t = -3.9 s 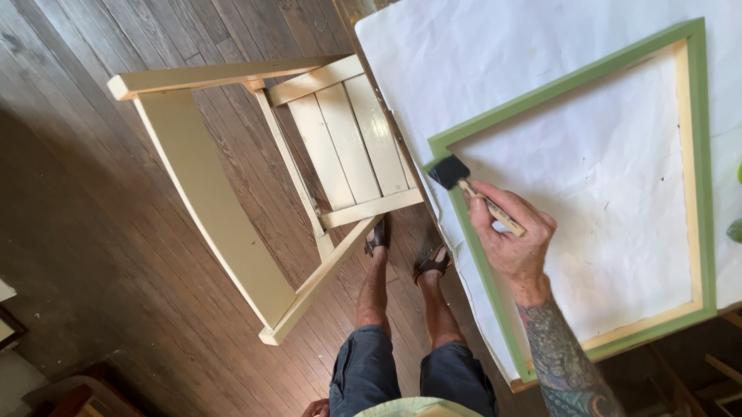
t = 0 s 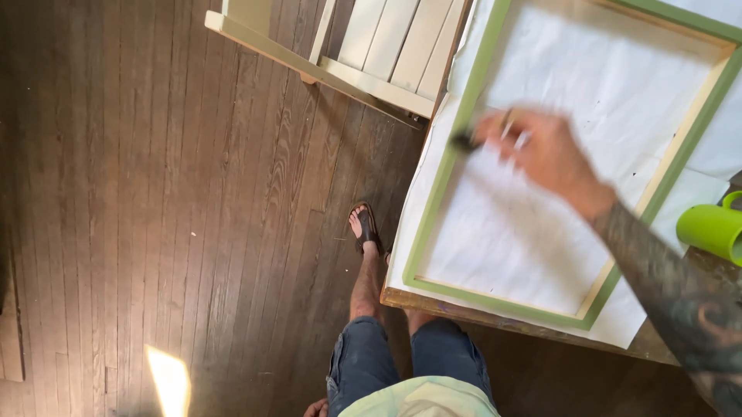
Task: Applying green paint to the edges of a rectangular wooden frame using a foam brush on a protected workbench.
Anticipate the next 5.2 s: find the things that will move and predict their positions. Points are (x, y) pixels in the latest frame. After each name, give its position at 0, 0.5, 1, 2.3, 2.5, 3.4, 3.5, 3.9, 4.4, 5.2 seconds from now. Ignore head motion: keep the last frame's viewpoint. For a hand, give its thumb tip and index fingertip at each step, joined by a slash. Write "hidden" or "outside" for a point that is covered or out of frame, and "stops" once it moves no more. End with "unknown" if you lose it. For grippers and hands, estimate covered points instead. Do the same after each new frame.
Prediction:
black foam brush with wooden handle: (487, 136) (434, 242) (439, 261) (412, 275) (409, 269) (424, 266) (419, 274) (426, 276) (423, 274) (418, 276)
right hand: (491, 138)/(491, 141) (441, 249)/(437, 241) (449, 271)/(437, 265) (409, 270)/(424, 273) (406, 270)/(412, 266) (423, 266)/(422, 260) (419, 276)/(418, 269) stops

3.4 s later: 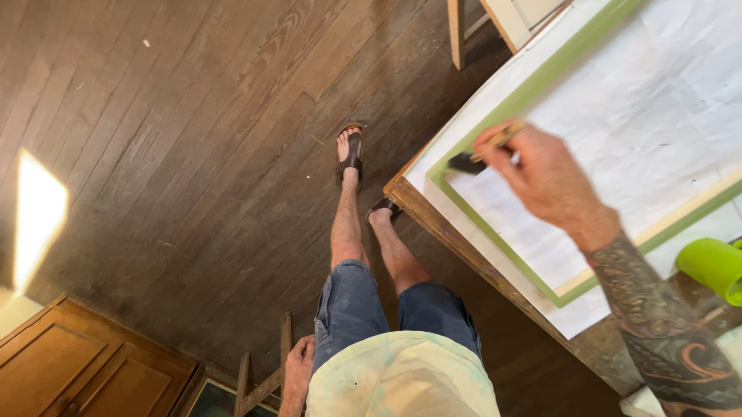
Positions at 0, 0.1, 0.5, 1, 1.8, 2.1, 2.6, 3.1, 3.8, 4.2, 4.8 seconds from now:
black foam brush with wooden handle: (482, 153) (471, 160) (482, 164) (478, 161) (467, 163) (448, 164) (445, 167) (459, 152) (467, 168) (490, 161) (481, 173)
left hand: (312, 340)/(320, 338) (311, 340)/(320, 338) (311, 340)/(318, 338) (311, 340)/(319, 339) (311, 340)/(319, 339) (311, 340)/(318, 338) (311, 339)/(319, 338) (311, 340)/(318, 339) (307, 336)/(311, 334) (302, 335)/(307, 333) (301, 335)/(305, 332)
right hand: (484, 151)/(482, 146) (473, 161)/(473, 154) (479, 165)/(477, 160) (475, 166)/(474, 159) (467, 168)/(466, 159) (448, 172)/(452, 166) (445, 171)/(450, 166) (460, 158)/(460, 149) (480, 166)/(476, 156) (497, 182)/(484, 164) (492, 187)/(480, 173)

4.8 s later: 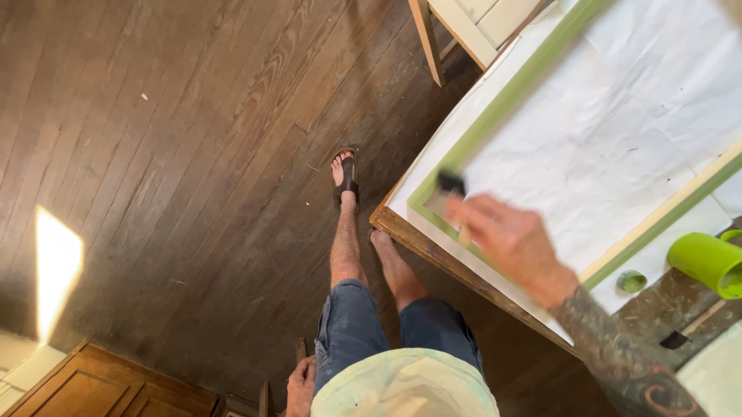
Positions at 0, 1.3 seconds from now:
black foam brush with wooden handle: (456, 199) (508, 154)
right hand: (469, 211)/(454, 200) (510, 160)/(511, 155)

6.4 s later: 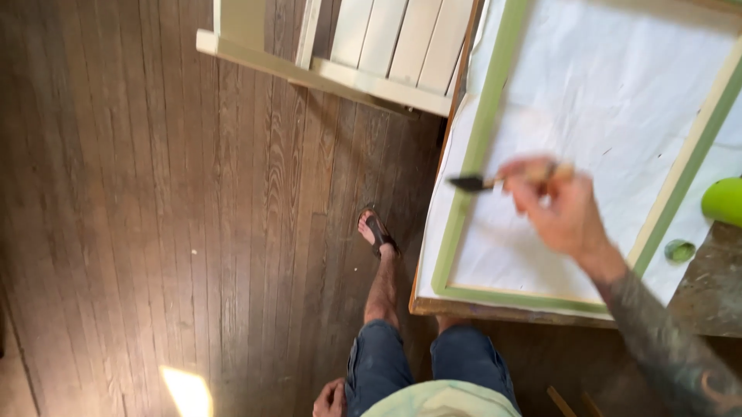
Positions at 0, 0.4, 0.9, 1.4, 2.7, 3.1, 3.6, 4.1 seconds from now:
black foam brush with wooden handle: (501, 181) (558, 284) (526, 356) (486, 336) (492, 330) (565, 355) outside (649, 370)
left hand: (340, 384)/(345, 382) (364, 373)/(367, 367) (403, 389)/(404, 379) (368, 402)/(370, 394) (331, 397)/(334, 390) (346, 384)/(348, 378) (484, 374)/(486, 360) (507, 337)/(502, 314)
right hand: (514, 180)/(503, 176) (583, 273)/(565, 277) (534, 362)/(539, 357) (495, 341)/(489, 335) (502, 335)/(499, 329) (587, 363)/(578, 358) (727, 410)/(697, 408) (589, 359)/(573, 343)

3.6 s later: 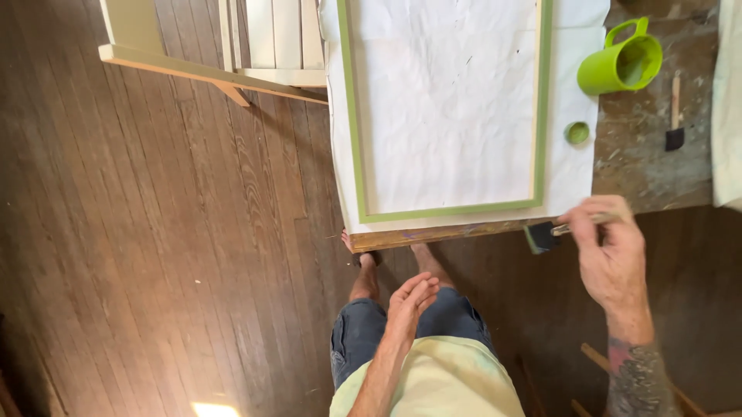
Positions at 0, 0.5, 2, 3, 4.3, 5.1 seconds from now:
black foam brush with wooden handle: (563, 229) (538, 217) (464, 171) outside (650, 54) outside
green rectangular wooden frame: (446, 87) (446, 87) (455, 70) outside outside (531, 59)
left hand: (426, 282)/(432, 274) (442, 246)/(438, 231) (455, 221)/(437, 211) unknown
right hand: (577, 210)/(562, 223) (487, 225)/(473, 216) (470, 202)/(450, 183) outside (648, 51)/(646, 50) outside

